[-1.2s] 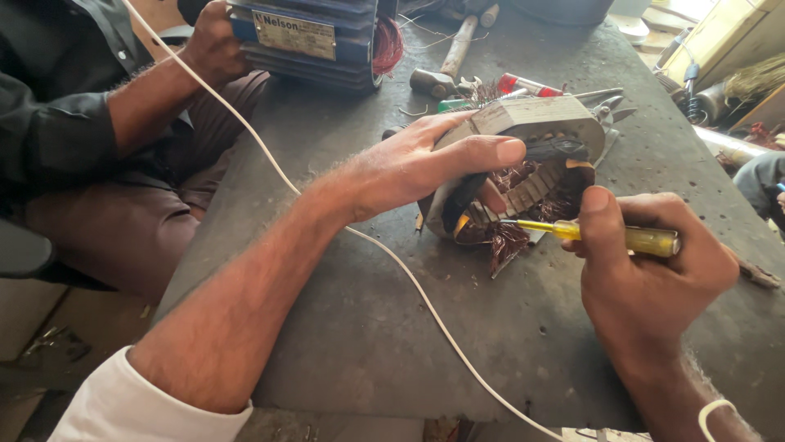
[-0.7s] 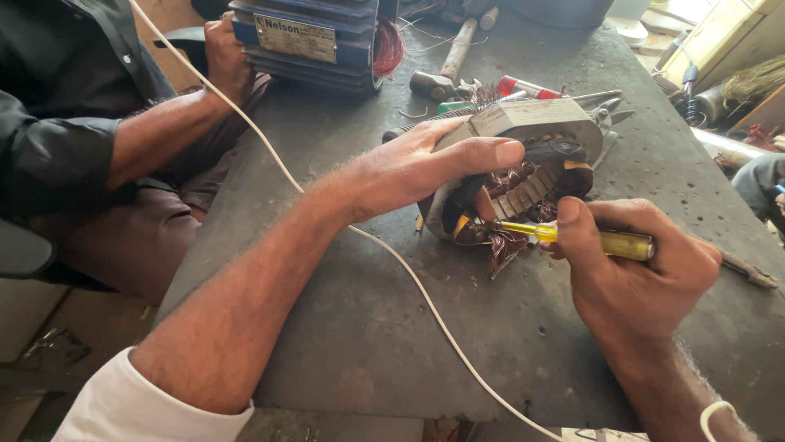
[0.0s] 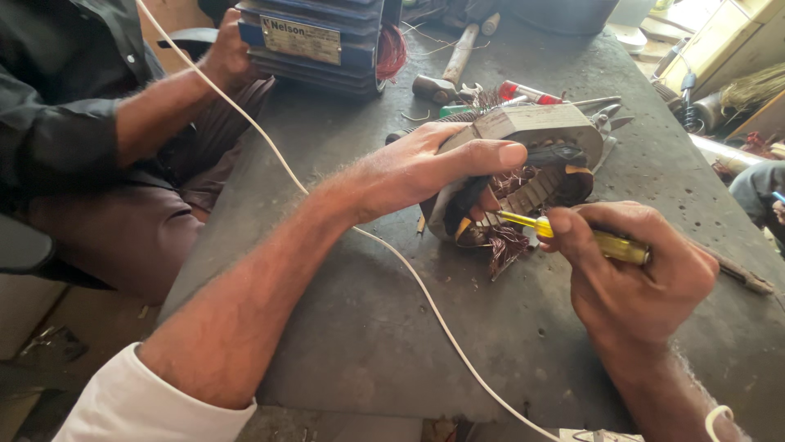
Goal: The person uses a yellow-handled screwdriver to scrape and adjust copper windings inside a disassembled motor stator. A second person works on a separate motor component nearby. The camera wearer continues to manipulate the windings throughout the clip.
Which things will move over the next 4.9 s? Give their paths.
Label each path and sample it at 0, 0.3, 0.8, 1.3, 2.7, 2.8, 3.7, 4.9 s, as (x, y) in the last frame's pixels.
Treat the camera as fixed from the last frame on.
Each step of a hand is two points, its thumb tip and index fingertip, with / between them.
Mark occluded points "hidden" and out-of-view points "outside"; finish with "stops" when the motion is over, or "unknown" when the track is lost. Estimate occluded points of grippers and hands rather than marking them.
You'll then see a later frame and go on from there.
yellow-handled screwdriver: (567, 232) (561, 228) (583, 218) (566, 230) (557, 230) (561, 227) (566, 201) (550, 251)
left hand: (515, 153)/(520, 163) (518, 149)/(521, 152) (508, 158)/(481, 116) (514, 155)/(511, 97) (519, 154)/(502, 106) (516, 152)/(489, 111) (517, 151)/(507, 112) (521, 151)/(521, 161)
right hand: (555, 210)/(574, 214) (538, 219)/(567, 199) (590, 199)/(587, 198) (568, 200)/(577, 209) (564, 200)/(582, 207) (572, 194)/(589, 202) (564, 195)/(574, 183) (522, 237)/(525, 224)

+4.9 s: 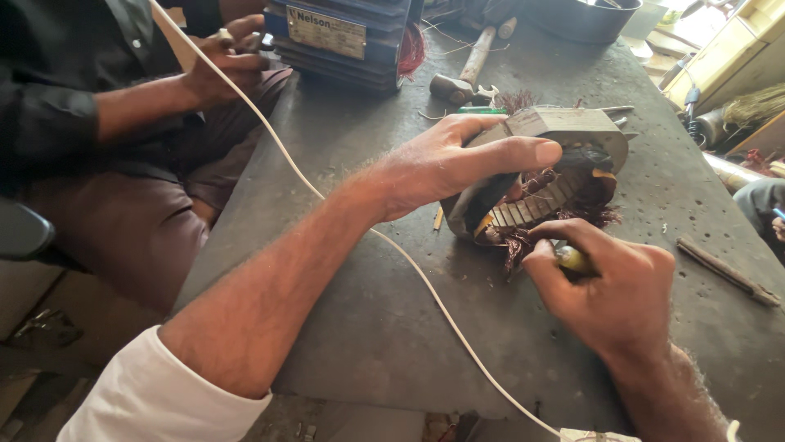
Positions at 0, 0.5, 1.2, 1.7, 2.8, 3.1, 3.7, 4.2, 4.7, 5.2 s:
yellow-handled screwdriver: (567, 255) (576, 248) (585, 255) (558, 260) (578, 247) (571, 248) (555, 253) (556, 247) (550, 253) (556, 255)
left hand: (554, 155)/(543, 165) (544, 153)/(541, 175) (547, 150)/(538, 172) (549, 156)/(515, 115) (550, 154)/(539, 186) (538, 151)/(535, 165) (534, 149)/(511, 189) (529, 146)/(509, 190) (541, 147)/(528, 174) (543, 145)/(539, 159)
right hand: (539, 241)/(543, 228) (555, 223)/(558, 209) (555, 224)/(567, 203) (519, 252)/(518, 226) (547, 214)/(552, 198) (533, 222)/(551, 198) (513, 236)/(531, 227) (516, 231)/(533, 222) (508, 239)/(526, 215) (524, 236)/(538, 194)

